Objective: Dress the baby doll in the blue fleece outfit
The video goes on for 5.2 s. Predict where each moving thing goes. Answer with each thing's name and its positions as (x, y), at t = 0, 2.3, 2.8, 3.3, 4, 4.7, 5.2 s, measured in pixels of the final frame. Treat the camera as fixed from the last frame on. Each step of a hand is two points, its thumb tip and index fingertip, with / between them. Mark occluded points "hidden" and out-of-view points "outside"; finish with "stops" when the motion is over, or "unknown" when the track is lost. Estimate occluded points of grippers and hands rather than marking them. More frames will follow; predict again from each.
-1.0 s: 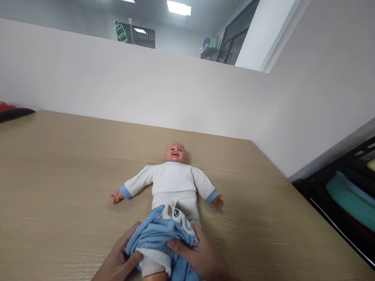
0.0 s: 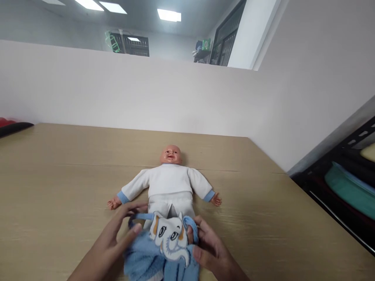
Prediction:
blue fleece overalls: (163, 251) (194, 276) (186, 274) (185, 258) (185, 259) (183, 245) (172, 231)
left hand: (142, 224)/(144, 208) outside/(180, 280) (181, 266)/(189, 250) (175, 254)/(178, 233) (165, 260)/(178, 238) (178, 240)/(177, 221) (151, 217)/(153, 215)

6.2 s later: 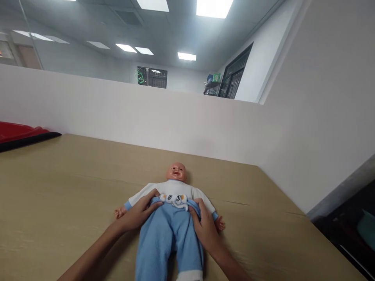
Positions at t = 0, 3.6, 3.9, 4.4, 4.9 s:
baby doll in white clothes: (173, 209) (164, 217) (167, 217) stops
blue fleece overalls: (171, 234) (162, 236) (165, 237) (167, 234) (166, 232)
left hand: (163, 202)/(161, 202) (151, 201)/(155, 199) (148, 207)/(149, 212) (146, 200)/(146, 206) (136, 209)/(139, 208)

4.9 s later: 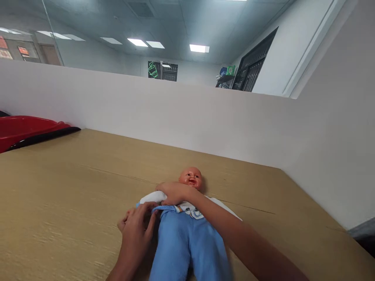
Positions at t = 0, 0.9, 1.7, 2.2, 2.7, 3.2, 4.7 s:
baby doll in white clothes: (187, 219) (186, 227) (185, 226) (185, 229) (184, 228) (182, 229) (202, 218)
blue fleece overalls: (188, 240) (185, 253) (182, 247) (181, 249) (181, 248) (179, 250) (202, 238)
left hand: (156, 211)/(158, 209) (154, 204)/(149, 211) (164, 185)/(158, 186) (162, 206)/(151, 199) (145, 202)/(137, 205) (142, 203)/(136, 211) (225, 214)/(229, 214)
right hand: (162, 207)/(156, 200) (177, 196)/(166, 190) (167, 185)/(163, 188) (155, 199)/(156, 195) (183, 183)/(180, 181) (190, 218)/(190, 213) (220, 210)/(221, 202)

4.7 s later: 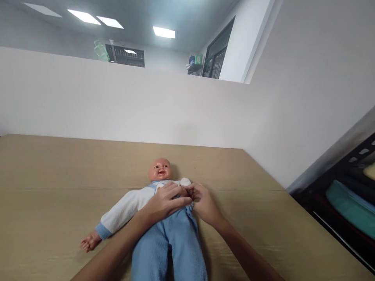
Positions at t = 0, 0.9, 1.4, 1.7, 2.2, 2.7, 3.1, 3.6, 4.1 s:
left hand: (187, 205)/(192, 204) (181, 184)/(178, 188) (175, 183)/(178, 182) (171, 183)/(175, 182) (181, 181)/(178, 183) unknown
right hand: (186, 201)/(186, 193) (192, 186)/(191, 190) (181, 181)/(179, 184) (202, 199)/(190, 189) (192, 203)/(188, 191) (198, 206)/(195, 197) (205, 199)/(196, 186) (206, 200)/(202, 192) (192, 201)/(188, 205)

